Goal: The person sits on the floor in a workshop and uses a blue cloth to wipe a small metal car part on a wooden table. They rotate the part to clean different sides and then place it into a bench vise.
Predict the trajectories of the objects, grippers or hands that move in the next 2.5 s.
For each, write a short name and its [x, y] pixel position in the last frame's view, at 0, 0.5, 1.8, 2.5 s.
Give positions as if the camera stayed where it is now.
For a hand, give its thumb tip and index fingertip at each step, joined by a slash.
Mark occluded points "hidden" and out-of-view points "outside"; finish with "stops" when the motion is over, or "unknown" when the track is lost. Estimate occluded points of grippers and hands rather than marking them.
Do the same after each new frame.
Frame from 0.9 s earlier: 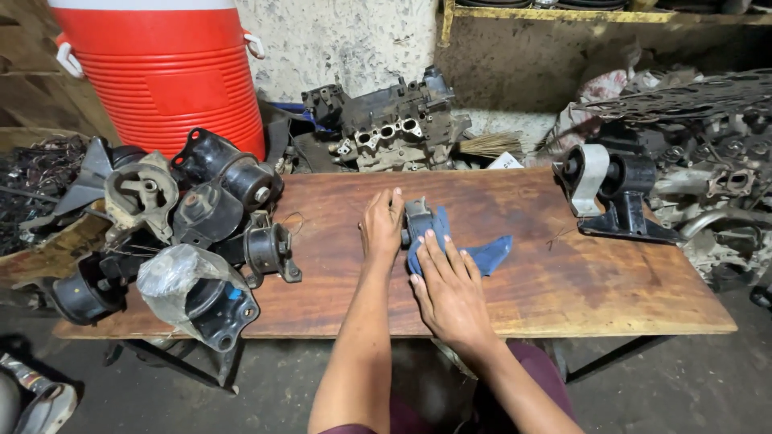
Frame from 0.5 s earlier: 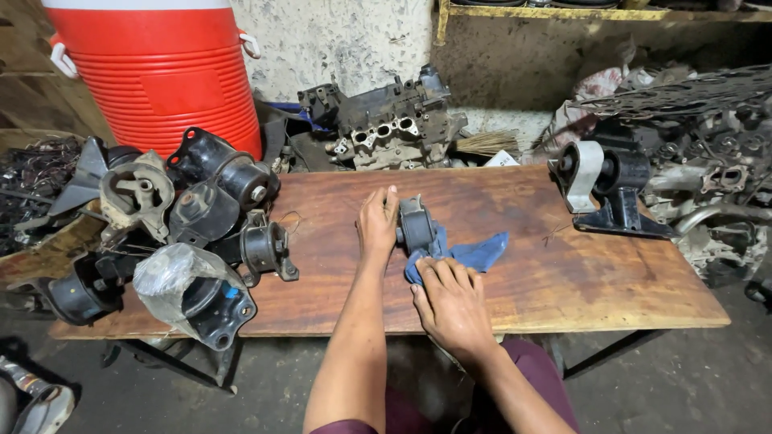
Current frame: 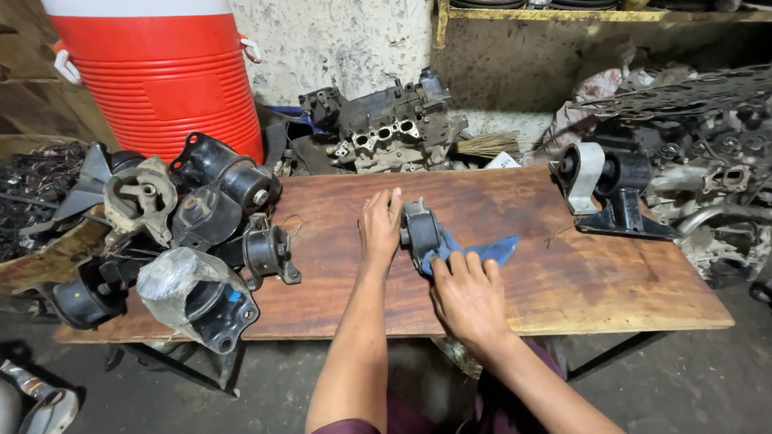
blue cloth: [468, 253] [470, 252] [482, 277] [472, 258]
right hand: [436, 283]/[439, 267] [455, 266]/[456, 252] [437, 292]/[449, 293] [443, 282]/[439, 256]

